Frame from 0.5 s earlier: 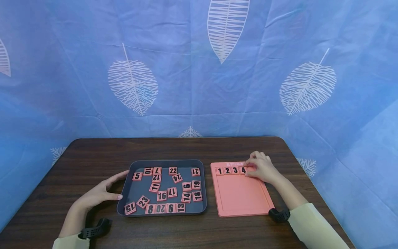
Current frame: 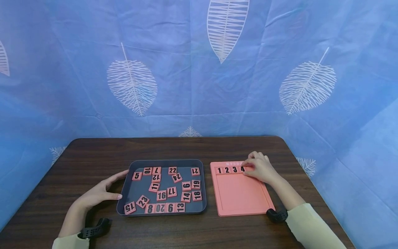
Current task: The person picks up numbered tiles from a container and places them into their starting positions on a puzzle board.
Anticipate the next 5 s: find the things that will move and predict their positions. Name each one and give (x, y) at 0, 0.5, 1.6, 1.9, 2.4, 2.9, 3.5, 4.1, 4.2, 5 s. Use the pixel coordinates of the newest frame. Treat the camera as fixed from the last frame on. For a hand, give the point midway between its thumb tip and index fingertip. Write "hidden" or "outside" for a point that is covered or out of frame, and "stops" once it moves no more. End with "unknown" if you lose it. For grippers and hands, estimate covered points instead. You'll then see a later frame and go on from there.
right hand: (247, 170) (239, 167) (188, 175) (174, 179) (157, 181) (146, 178) (143, 178) (142, 177) (142, 177) (148, 180)

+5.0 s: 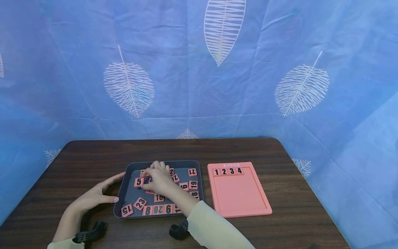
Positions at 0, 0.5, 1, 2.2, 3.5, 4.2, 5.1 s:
pink number 5 tile: (139, 183) (147, 183) (161, 184) (213, 183) (247, 172) stops
right hand: (145, 182) (154, 183) (168, 184) (220, 183) (254, 173) (254, 170) (254, 169)

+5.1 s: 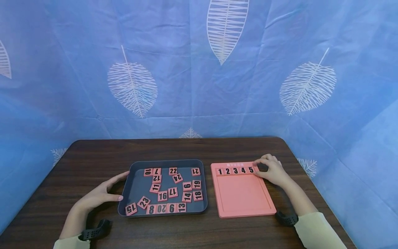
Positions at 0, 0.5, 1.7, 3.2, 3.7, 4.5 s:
right hand: (258, 169) (250, 169) (212, 182) (191, 184) (192, 187) (194, 186)

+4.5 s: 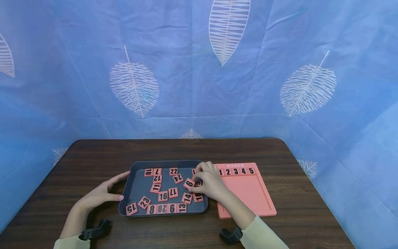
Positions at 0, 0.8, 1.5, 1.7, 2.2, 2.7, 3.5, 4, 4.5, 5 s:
pink number 6 tile: (189, 184) (210, 179) (222, 180) stops
right hand: (195, 187) (215, 182) (228, 184) (228, 185) (227, 183) (228, 183) (227, 181) (213, 175) (189, 175) (170, 176)

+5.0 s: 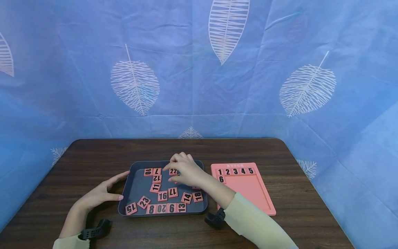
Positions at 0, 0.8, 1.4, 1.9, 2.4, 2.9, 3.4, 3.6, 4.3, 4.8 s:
pink number 7 tile: (157, 171) (157, 171) (157, 171) (156, 175) (157, 176) (162, 169) (173, 162) (181, 161) (209, 166) (226, 171)
right hand: (170, 175) (163, 169) (161, 171) (162, 174) (163, 176) (169, 170) (181, 165) (189, 165) (216, 170) (232, 177)

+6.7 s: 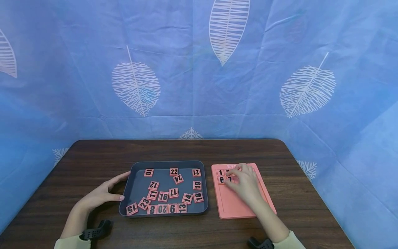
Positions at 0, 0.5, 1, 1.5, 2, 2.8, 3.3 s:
right hand: (230, 179) (202, 183) (175, 195) (157, 206) (155, 210) (155, 208) (158, 204)

